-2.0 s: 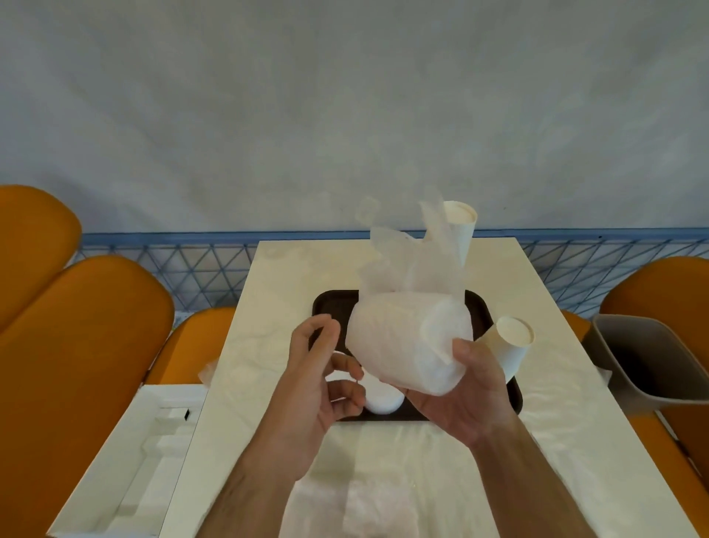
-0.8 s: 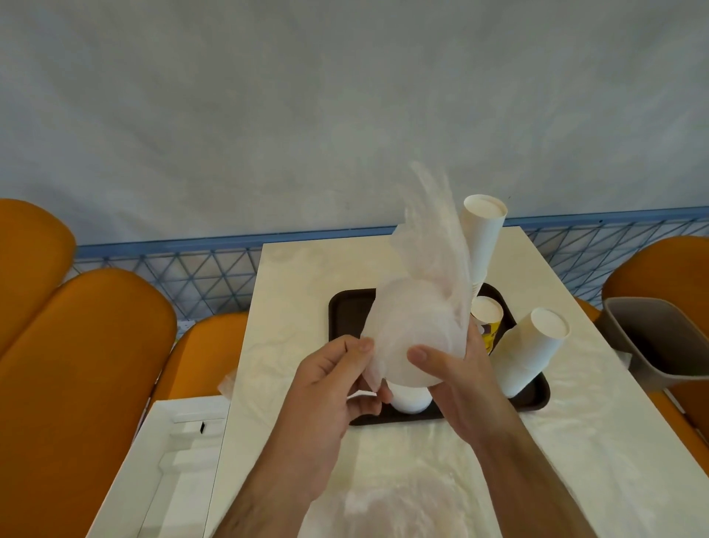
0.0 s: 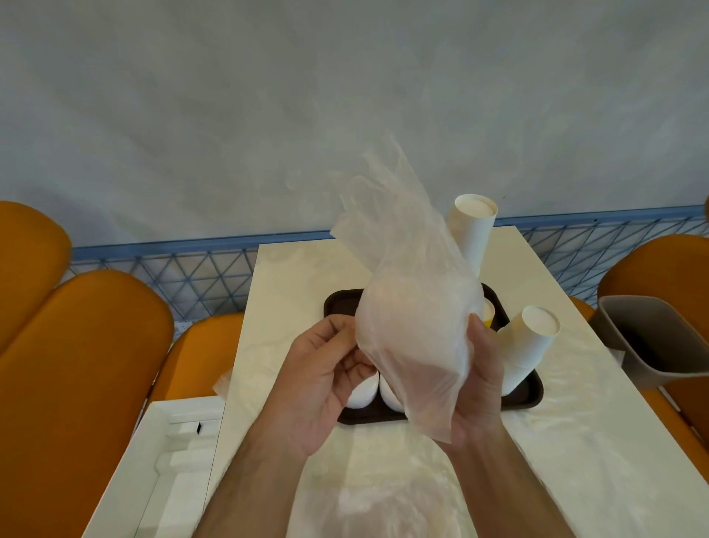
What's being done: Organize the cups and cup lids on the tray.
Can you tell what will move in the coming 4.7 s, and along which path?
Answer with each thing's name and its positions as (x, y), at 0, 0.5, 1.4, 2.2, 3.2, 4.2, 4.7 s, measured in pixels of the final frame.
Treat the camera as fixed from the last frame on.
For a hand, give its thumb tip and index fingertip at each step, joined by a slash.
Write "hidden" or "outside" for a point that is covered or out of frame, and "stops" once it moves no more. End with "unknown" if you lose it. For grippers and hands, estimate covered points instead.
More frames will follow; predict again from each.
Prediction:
stack of translucent lids in a plastic bag: (421, 324) (428, 311) (422, 317) (410, 305) (426, 297) (393, 357) (395, 374)
left hand: (365, 329)/(374, 331) (367, 344)/(369, 344) (392, 341)/(399, 366) (412, 354)/(405, 373) (389, 369)/(376, 393) (431, 410)/(402, 307) (437, 417)/(404, 325)
right hand: (442, 311)/(390, 290) (469, 309)/(420, 273) (437, 318)/(401, 280) (407, 308)/(424, 260) (420, 292)/(424, 263) (395, 338)/(376, 318) (396, 362)/(367, 361)

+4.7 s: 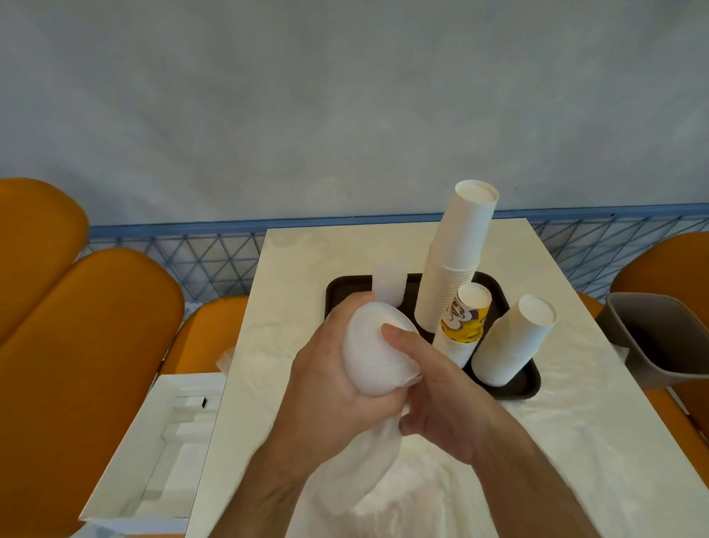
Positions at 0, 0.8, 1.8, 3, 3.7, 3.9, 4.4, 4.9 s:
stack of translucent lids in a plastic bag: (378, 349) (379, 382) (290, 351) (316, 352) (321, 352) (308, 350) (278, 351) (276, 350)
translucent plastic cup lid: hidden (390, 340) (388, 318) hidden (357, 297) (357, 297) hidden hidden
translucent plastic cup lid: hidden hidden hidden (348, 300) (346, 328) (376, 315) (383, 321) (382, 325)
left hand: (417, 393)/(386, 300) (414, 412)/(382, 355) (329, 380)/(285, 322) (349, 380)/(311, 323) (358, 378)/(318, 323) (343, 375)/(304, 322) (312, 376)/(277, 323) (309, 376)/(274, 323)
right hand: (377, 336)/(354, 338) (415, 325)/(408, 324) (395, 321)/(389, 311) (362, 295)/(351, 281) (342, 342)/(355, 331) (365, 310)/(384, 311) (374, 325)/(391, 311) (373, 336)/(386, 317)

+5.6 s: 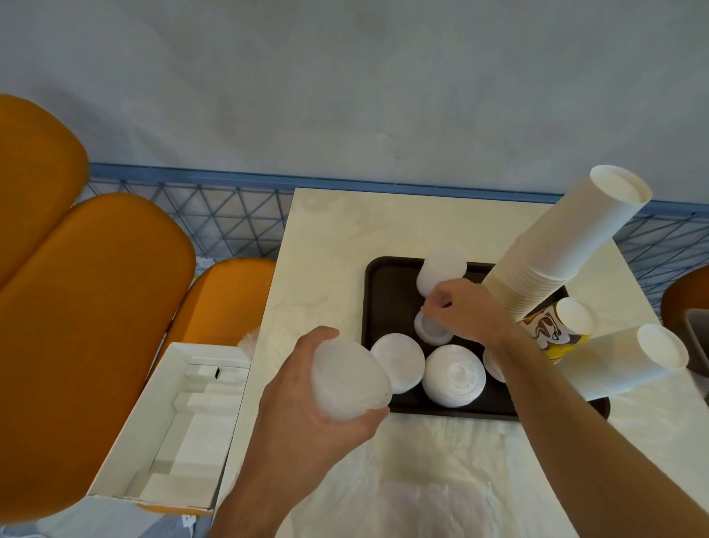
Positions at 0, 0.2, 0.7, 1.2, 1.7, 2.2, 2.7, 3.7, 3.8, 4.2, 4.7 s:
stack of translucent lids in a plastic bag: (350, 379) (377, 382) (423, 398) (457, 412) (442, 407) (390, 400) (338, 393) (326, 396) (327, 396) (359, 397) (410, 401)
translucent plastic cup lid: hidden hidden (432, 394) (484, 367) (460, 390) (442, 327) (431, 320) (434, 327) (433, 326) (441, 328) (460, 333)
left hand: (400, 421)/(348, 340) (421, 418)/(376, 338) (464, 439)/(401, 349) (517, 467)/(454, 358) (511, 460)/(440, 352) (441, 431)/(388, 362) (386, 430)/(336, 352) (378, 430)/(324, 355) (378, 432)/(327, 354) (413, 428)/(358, 359) (444, 422)/(404, 345)
right hand: (422, 305)/(425, 307) (392, 370)/(391, 353) (437, 441)/(430, 358) (478, 412)/(474, 308) (463, 433)/(455, 382) (440, 355)/(467, 351) (423, 334)/(441, 329) (428, 343)/(444, 319) (425, 341)/(442, 315) (388, 345)/(396, 345) (419, 436)/(418, 370)

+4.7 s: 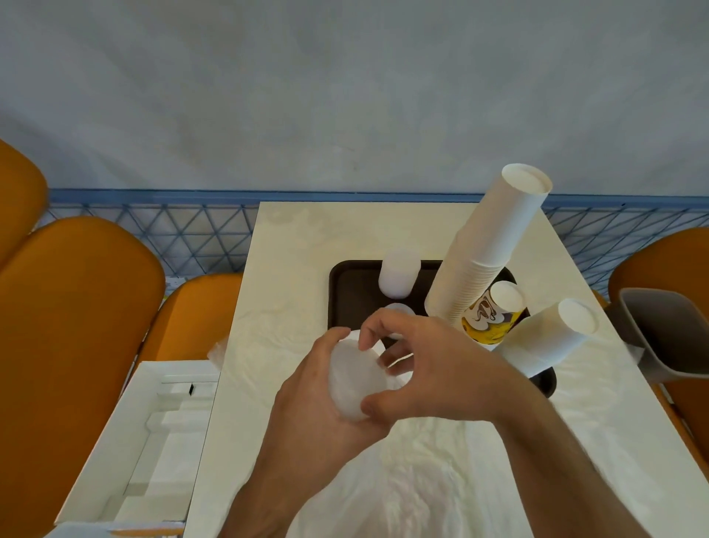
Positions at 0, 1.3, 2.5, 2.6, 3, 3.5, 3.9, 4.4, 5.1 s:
stack of translucent lids in a plastic bag: (353, 379) (295, 396) (305, 379) (321, 377) (361, 381) (362, 392) (341, 394) (301, 387) (291, 377)
translucent plastic cup lid: (361, 376) (398, 321) (397, 319) (397, 319) (397, 319) (397, 319) (397, 319) hidden hidden
translucent plastic cup lid: hidden hidden hidden hidden (364, 378) (406, 368) (421, 308) (397, 318) (395, 316)
left hand: (389, 398)/(349, 331) (339, 420)/(290, 354) (354, 399)/(300, 339) (367, 401)/(310, 337) (408, 394)/(357, 330) (422, 421)/(367, 349) (394, 430)/(337, 349) (343, 417)/(295, 348) (332, 402)/(285, 341)
right hand: (358, 405)/(356, 349) (393, 321)/(399, 312) (375, 306)/(372, 302) (349, 327)/(345, 320) (347, 400)/(347, 341) (382, 362)/(383, 341) (424, 304)/(410, 296) (397, 323)/(394, 307) (387, 332)/(399, 316)

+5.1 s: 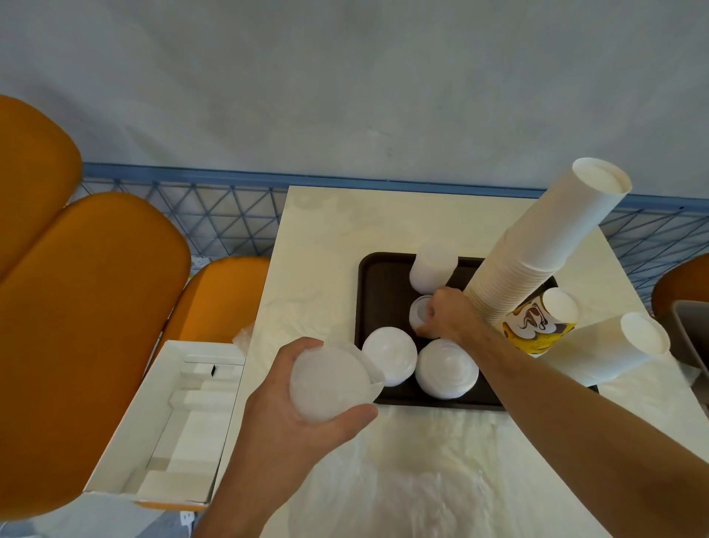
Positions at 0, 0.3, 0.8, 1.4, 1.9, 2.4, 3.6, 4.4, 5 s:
stack of translucent lids in a plastic bag: (332, 382) (342, 383) (335, 387) (337, 377) (370, 378) (386, 392) (383, 379) (329, 372) (325, 377)
translucent plastic cup lid: (425, 314) (427, 316) (427, 317) (435, 319) (450, 323) (450, 323) (450, 323) hidden hidden
translucent plastic cup lid: hidden hidden hidden hidden hidden hidden (400, 374) (428, 312) (425, 305)
left hand: (377, 414)/(325, 341) (387, 420)/(333, 343) (380, 424)/(323, 346) (387, 395)/(332, 340) (401, 376)/(373, 348) (365, 356)/(371, 339) (432, 412)/(388, 343) (371, 399)/(329, 339) (369, 399)/(325, 342)
right hand: (418, 330)/(430, 314) (424, 334)/(434, 311) (426, 335)/(434, 316) (393, 364)/(372, 332) (412, 382)/(410, 381) (431, 462)/(427, 466) (399, 362)/(400, 336) (433, 325)/(433, 309) (421, 320)/(427, 295)

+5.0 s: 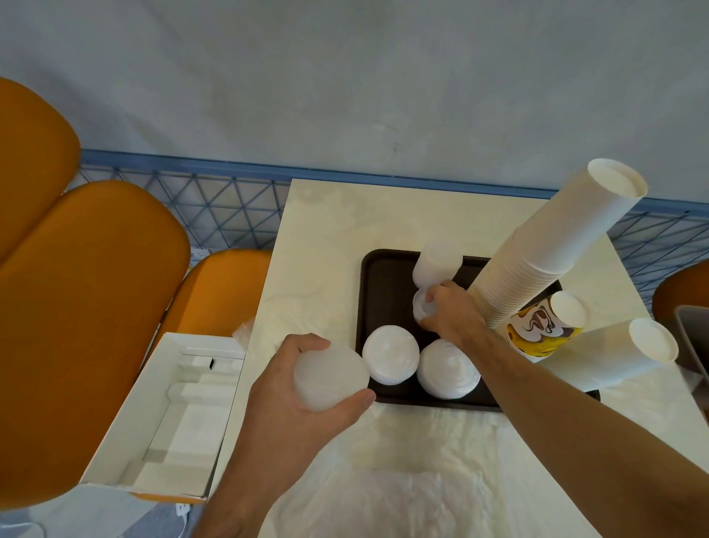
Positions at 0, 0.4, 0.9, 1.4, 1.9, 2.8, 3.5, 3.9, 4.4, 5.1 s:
stack of translucent lids in a plastic bag: (330, 377) (326, 380) (340, 382) (379, 394) (387, 400) (358, 394) (350, 388) (349, 389) (354, 391) (392, 398)
translucent plastic cup lid: (429, 304) (428, 311) (434, 313) (445, 318) (445, 318) hidden hidden hidden hidden hidden
translucent plastic cup lid: hidden hidden hidden hidden (397, 399) (431, 310) (429, 306) (428, 309) (428, 314) (456, 320)
left hand: (376, 402)/(330, 341) (370, 405)/(325, 344) (390, 415)/(342, 346) (433, 437)/(386, 351) (437, 436)/(395, 359) (406, 429)/(360, 348) (398, 421)/(350, 340) (399, 425)/(352, 343) (405, 426)/(359, 346) (453, 460)/(394, 357)
right hand: (423, 319)/(430, 294) (426, 327)/(436, 315) (402, 301)/(398, 304) (391, 356)/(388, 361) (385, 388)/(386, 365) (442, 307)/(437, 289) (425, 325)/(429, 294) (422, 326)/(431, 301) (425, 337)/(436, 317) (405, 364)/(403, 365)

